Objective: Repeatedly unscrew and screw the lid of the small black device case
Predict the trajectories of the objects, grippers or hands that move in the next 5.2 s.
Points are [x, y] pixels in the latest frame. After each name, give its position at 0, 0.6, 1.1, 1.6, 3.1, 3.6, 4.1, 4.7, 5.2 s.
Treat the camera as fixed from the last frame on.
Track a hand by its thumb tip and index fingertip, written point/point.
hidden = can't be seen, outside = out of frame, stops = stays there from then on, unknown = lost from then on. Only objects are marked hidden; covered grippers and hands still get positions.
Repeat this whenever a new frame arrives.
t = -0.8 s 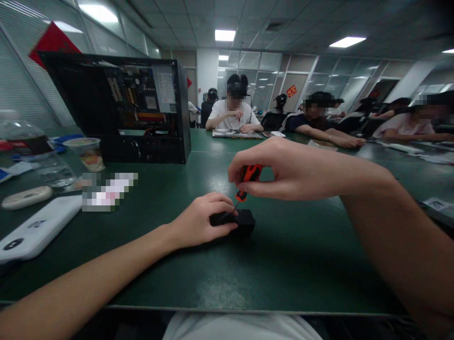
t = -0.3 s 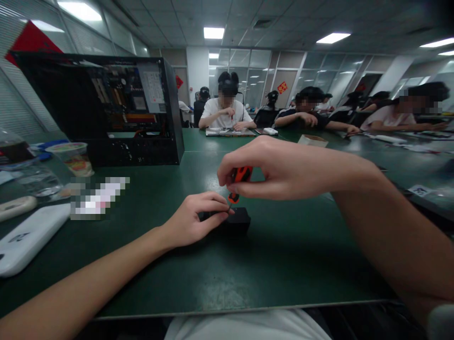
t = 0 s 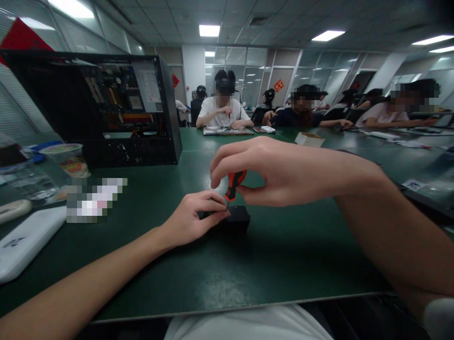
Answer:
orange and black screwdriver: [233, 186] [232, 191] [295, 199] [290, 199] [275, 206] [264, 209] [258, 204] stops
small black device case: [231, 223] [231, 221] [231, 221] [234, 221] [227, 219] [223, 216] [223, 217] [219, 217] [219, 217]
flat black case lid: [233, 213] [232, 212] [231, 212] [233, 213] [226, 211] [223, 207] [223, 207] [206, 185] [198, 194]
left hand: [227, 214]/[232, 219] [228, 214]/[233, 218] [234, 222]/[237, 201] [240, 222]/[241, 210] [236, 217]/[233, 204] [226, 216]/[223, 203] [227, 216]/[225, 203] [206, 178]/[206, 196] [200, 193]/[196, 190]
right hand: [233, 190]/[220, 195] [238, 192]/[226, 202] [293, 203]/[283, 209] [289, 203]/[279, 207] [274, 210]/[266, 207] [258, 217]/[262, 216] [252, 211]/[255, 208] [253, 208]/[255, 205] [235, 222]/[228, 195]

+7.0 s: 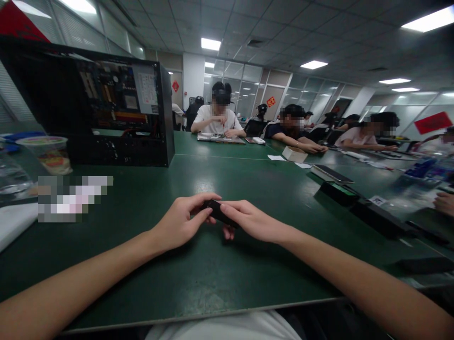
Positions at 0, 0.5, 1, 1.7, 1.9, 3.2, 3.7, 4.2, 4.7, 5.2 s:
orange and black screwdriver: [242, 211] [242, 211] [242, 211] [242, 211] [242, 211] [242, 211] [242, 211] [241, 209] [240, 208] [261, 186]
flat black case lid: [221, 212] [331, 161] [335, 181] [329, 184] [328, 182] [335, 185] stops
small black device case: [369, 214] [369, 214] [369, 214] [369, 214] [369, 214] [369, 214] [277, 220] [217, 223] [224, 232] [226, 232]
flat black case lid: [371, 208] hidden hidden hidden hidden hidden hidden [216, 216] [226, 223] [228, 223]
left hand: [214, 211]/[222, 200] [209, 207]/[217, 200] [212, 219]/[223, 217] [212, 228]/[225, 231] [212, 228]/[225, 231] [211, 229]/[224, 235] [211, 234]/[223, 240] [217, 232]/[218, 212] [214, 225]/[222, 214] [229, 233]/[231, 220]
right hand: [218, 207]/[210, 223] [315, 166]/[315, 164] [335, 184]/[340, 183] [328, 183]/[333, 182] [327, 183]/[330, 182] [338, 178]/[340, 181] unknown

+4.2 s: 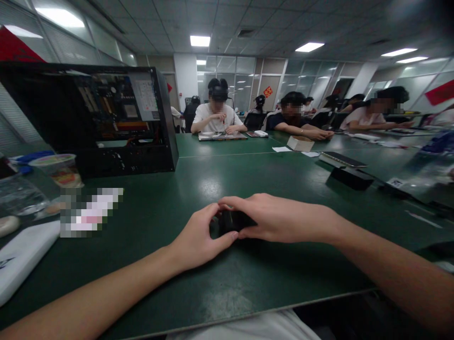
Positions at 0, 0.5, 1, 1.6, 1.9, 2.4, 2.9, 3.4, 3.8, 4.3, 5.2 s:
orange and black screwdriver: [255, 207] [253, 206] [277, 182] [272, 183] [268, 184] [266, 182] [257, 177] [252, 178] [265, 187] [260, 205] [261, 208]
small black device case: [233, 224] [241, 232] [244, 232] [243, 232] [244, 233] stops
flat black case lid: [233, 217] [242, 223] [243, 223] [243, 224] [244, 224] [244, 224] [244, 225] stops
left hand: [235, 233]/[233, 213] [230, 226]/[236, 214] [247, 233]/[247, 219] [249, 233]/[251, 218] [249, 234]/[252, 219] [249, 234]/[253, 219] [248, 235]/[253, 218] [247, 235]/[250, 219] [248, 239]/[252, 222] [247, 244]/[248, 225] [247, 240]/[249, 223]
right hand: [240, 237]/[218, 209] [261, 212]/[258, 210] [273, 170]/[267, 162] [265, 176]/[260, 169] [261, 175]/[259, 171] [254, 173]/[256, 167] [242, 164]/[250, 162] [241, 159]/[248, 161] [261, 170]/[254, 168] [254, 188]/[256, 185] [265, 198]/[256, 197]

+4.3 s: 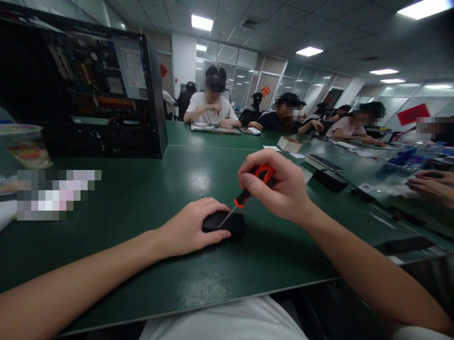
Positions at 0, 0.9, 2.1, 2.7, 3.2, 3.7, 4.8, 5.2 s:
orange and black screwdriver: [245, 196] [245, 199] [264, 216] [271, 205] [274, 208] [275, 204] [274, 203] [267, 201]
left hand: [228, 236]/[231, 217] [228, 232]/[232, 215] [231, 238]/[235, 213] [237, 235]/[237, 218] [238, 234]/[238, 217] [237, 238]/[238, 219] stops
right hand: [241, 179]/[242, 176] [250, 190]/[241, 188] [265, 224]/[248, 226] [269, 212]/[259, 212] [273, 215]/[263, 217] [271, 213]/[264, 216] [274, 209]/[268, 216] [266, 210]/[258, 209]

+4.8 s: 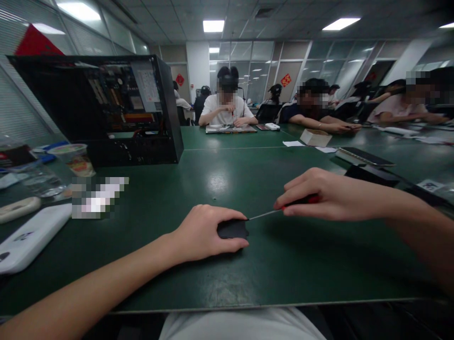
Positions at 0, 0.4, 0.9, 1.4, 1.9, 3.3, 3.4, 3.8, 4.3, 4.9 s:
orange and black screwdriver: [285, 207] [279, 205] [276, 206] [273, 206] [278, 215] [244, 211] [245, 209] [249, 203] [242, 207] [260, 199]
small black device case: [233, 233] [230, 233] [228, 233] [226, 236] [228, 234] [221, 228] stops
flat black case lid: [233, 228] [230, 228] [229, 227] [228, 230] [229, 227] [223, 218] [223, 218] [224, 219] [227, 219] [221, 207]
left hand: [247, 247]/[246, 222] [245, 245]/[244, 221] [244, 243]/[242, 223] [242, 247]/[241, 226] [241, 243]/[240, 223] [225, 228]/[226, 212] [225, 229]/[226, 213] [225, 229]/[226, 212] [229, 230]/[229, 213] [222, 212]/[225, 205]
right hand: [283, 214]/[279, 221] [277, 214]/[270, 213] [267, 213]/[280, 215] [261, 214]/[279, 206] [264, 221]/[286, 210] [246, 217]/[241, 213] [247, 215]/[240, 210] [252, 209]/[246, 204] [245, 214]/[239, 211] [261, 204]/[256, 202]

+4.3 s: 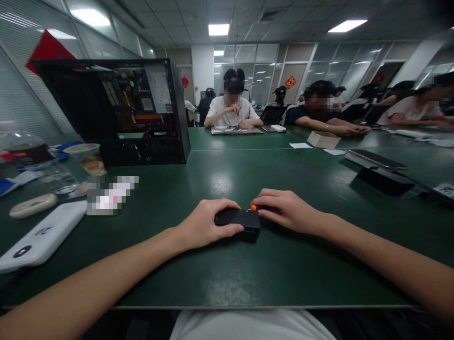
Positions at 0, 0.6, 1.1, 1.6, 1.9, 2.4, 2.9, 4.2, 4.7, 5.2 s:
orange and black screwdriver: [255, 207] [272, 199] [261, 236] stops
small black device case: [239, 228] [237, 228] [237, 228] [249, 203] [340, 140] [410, 165] [453, 212] stops
flat black case lid: [239, 218] [234, 206] [217, 204] [217, 209] [233, 223] [237, 229] [251, 228] [439, 192] [449, 200] outside
left hand: [242, 229]/[241, 212] [235, 211]/[237, 204] [221, 202]/[218, 203] [221, 201]/[223, 204] [231, 212]/[235, 215] [237, 221]/[243, 223] [240, 227]/[250, 223] [244, 244]/[259, 244] [243, 246]/[255, 250] [242, 244]/[256, 250]
right hand: [258, 213]/[250, 211] [273, 204]/[267, 202] [255, 213]/[247, 199] [251, 211]/[240, 186] [341, 145]/[349, 138] [405, 161]/[420, 164] [419, 189]/[430, 183] [436, 192]/[443, 193] [447, 202]/outside [451, 200]/outside

